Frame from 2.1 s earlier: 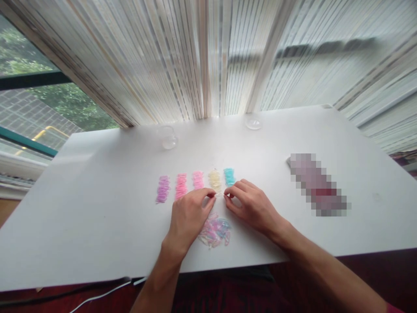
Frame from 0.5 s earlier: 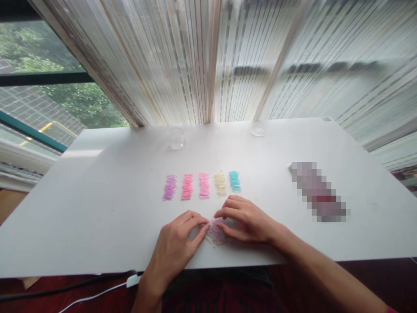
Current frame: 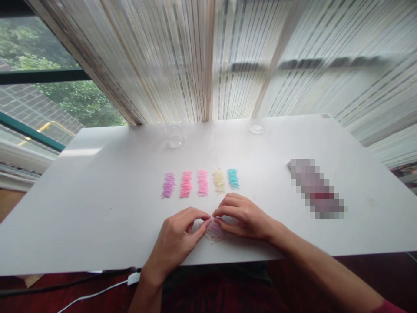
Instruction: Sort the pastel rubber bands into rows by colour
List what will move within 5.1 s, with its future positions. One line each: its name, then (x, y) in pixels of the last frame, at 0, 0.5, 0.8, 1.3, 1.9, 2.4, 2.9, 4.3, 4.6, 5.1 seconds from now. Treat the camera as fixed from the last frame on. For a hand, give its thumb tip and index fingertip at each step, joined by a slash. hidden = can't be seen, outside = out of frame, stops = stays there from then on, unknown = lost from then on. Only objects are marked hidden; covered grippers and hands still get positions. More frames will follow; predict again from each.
pale yellow rubber band: (212, 217) (211, 212) (212, 209) (217, 201) (215, 206) (216, 205) (222, 196) hidden hidden hidden
left hand: (206, 221)/(210, 221) (208, 218)/(209, 218) (208, 217)/(209, 218) (208, 215)/(208, 209) (211, 210)/(214, 208) (210, 208)/(215, 205) (216, 198)/(219, 196) (196, 218)/(197, 221) (200, 217)/(203, 220) (207, 221)/(209, 223)
right hand: (216, 219)/(213, 219) (218, 213)/(213, 212) (218, 211)/(214, 210) (222, 202)/(218, 204) (220, 206)/(218, 210) (222, 204)/(220, 206) (227, 198)/(225, 200) (223, 203)/(219, 206) (218, 214)/(212, 211) (216, 218)/(214, 218)

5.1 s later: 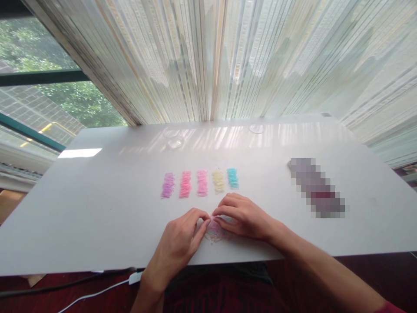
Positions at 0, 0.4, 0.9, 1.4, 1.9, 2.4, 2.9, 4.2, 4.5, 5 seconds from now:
purple rubber band: (211, 217) (207, 217) (210, 212) (209, 212) (207, 210) (178, 201) (201, 197) (164, 199) stops
left hand: (206, 221)/(209, 223) (200, 222)/(201, 221) (205, 217)/(206, 216) (202, 216)/(203, 213) (202, 212)/(205, 212) (172, 203)/(173, 202) (195, 199)/(197, 198) (158, 202)/(157, 200) (159, 202)/(157, 200) (160, 200)/(158, 196)
right hand: (215, 219)/(213, 218) (216, 217)/(213, 218) (216, 215)/(214, 216) (217, 212)/(216, 215) (219, 209)/(217, 213) stops

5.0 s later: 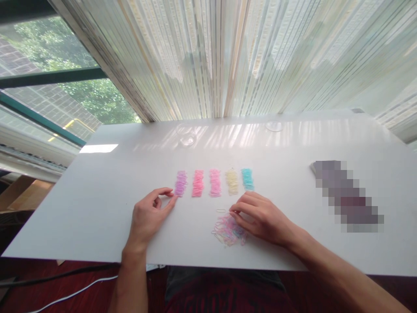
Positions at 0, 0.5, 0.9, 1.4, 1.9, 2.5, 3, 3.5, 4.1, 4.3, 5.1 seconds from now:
pale yellow rubber band: hidden hidden (228, 210) (229, 209) (233, 200) (234, 195) (233, 196) hidden hidden hidden hidden
left hand: (174, 197)/(171, 193) (213, 211)/(216, 208) (219, 211)/(222, 212) (222, 211)/(224, 208) (222, 214)/(225, 211) (223, 215)/(227, 216) (228, 222)/(229, 217) (212, 225)/(221, 218) (222, 223)/(226, 224) (220, 222)/(223, 225) (237, 231)/(242, 226)
right hand: (235, 212)/(233, 217) (238, 206)/(236, 210) (236, 209)/(234, 211) (236, 208)/(234, 212) (239, 199)/(238, 203) (240, 196)/(239, 199) (241, 196)/(239, 198) (245, 211)/(240, 210) (242, 228)/(236, 221) (247, 229)/(238, 222) (247, 229)/(243, 229)

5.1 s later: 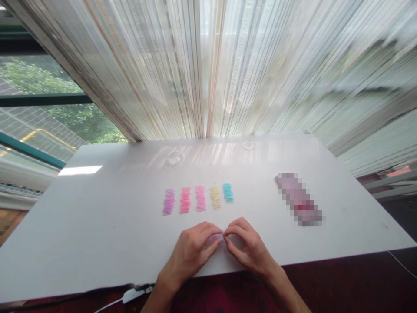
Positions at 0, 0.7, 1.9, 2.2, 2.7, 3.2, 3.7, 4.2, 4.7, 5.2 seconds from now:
turquoise rubber band: (223, 234) (221, 230) (222, 229) (222, 229) (231, 204) (229, 203) (229, 202) hidden hidden hidden
left hand: (219, 240)/(224, 235) (214, 236)/(218, 236) (216, 233)/(220, 232) (216, 233)/(220, 233) (200, 229)/(202, 229) (200, 227)/(202, 227) (199, 226)/(201, 225) (202, 226)/(207, 226) (201, 227)/(206, 226) (201, 227)/(205, 229)
right hand: (228, 237)/(224, 238) (228, 228)/(225, 229) (226, 230)/(225, 229) (227, 229)/(226, 231) (235, 204)/(231, 205) (237, 207)/(232, 205) (236, 207)/(230, 207) (230, 222)/(224, 223) (225, 227)/(220, 227) (226, 226)/(220, 227)

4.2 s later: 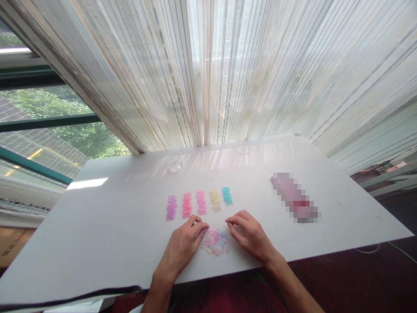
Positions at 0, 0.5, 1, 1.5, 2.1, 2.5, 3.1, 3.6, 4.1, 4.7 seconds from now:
light pink rubber band: hidden hidden hidden (211, 229) (210, 229) (209, 231) (208, 226) (203, 217) stops
left hand: (205, 229)/(209, 229) (204, 229)/(208, 229) (204, 230)/(207, 231) (205, 231)/(209, 232) (206, 233)/(208, 231) (204, 234)/(207, 234) (204, 227)/(206, 228) (199, 219)/(200, 219) (197, 217)/(197, 216) (198, 215)/(199, 216)
right hand: (231, 223)/(225, 224) (227, 227)/(221, 228) (227, 227)/(221, 228) (216, 233)/(213, 232) (216, 232)/(211, 233) (214, 230)/(210, 233) (213, 227)/(211, 229) (217, 221)/(213, 220) (219, 220)/(216, 222) (219, 220)/(216, 223)

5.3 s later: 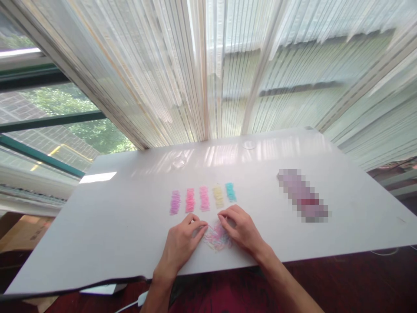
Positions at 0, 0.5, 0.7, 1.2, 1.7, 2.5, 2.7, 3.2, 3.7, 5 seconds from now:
light pink rubber band: hidden (214, 221) (214, 221) (215, 220) (215, 220) (211, 221) (210, 218) (204, 210) hidden hidden
left hand: (203, 226)/(207, 225) (208, 222)/(210, 223) (210, 221)/(212, 221) (211, 225)/(212, 222) (211, 223)/(212, 224) (206, 224)/(208, 224) (205, 221)/(208, 220) (200, 211)/(201, 209) (206, 231)/(213, 226) (207, 227)/(209, 230)
right hand: (221, 216)/(219, 218) (218, 223)/(216, 221) (217, 225)/(216, 223) (219, 221)/(216, 223) (219, 222)/(215, 222) (219, 220)/(215, 222) (220, 220)/(216, 221) (220, 220)/(217, 222) (222, 216)/(219, 218) (218, 225)/(217, 229)

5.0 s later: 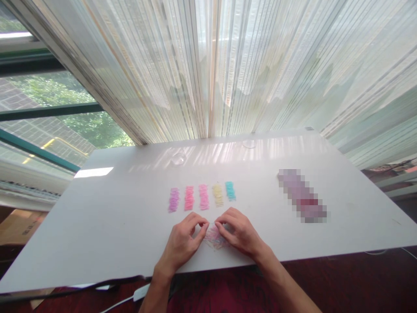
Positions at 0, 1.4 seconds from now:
right hand: (218, 223)/(216, 227) (229, 219)/(221, 218)

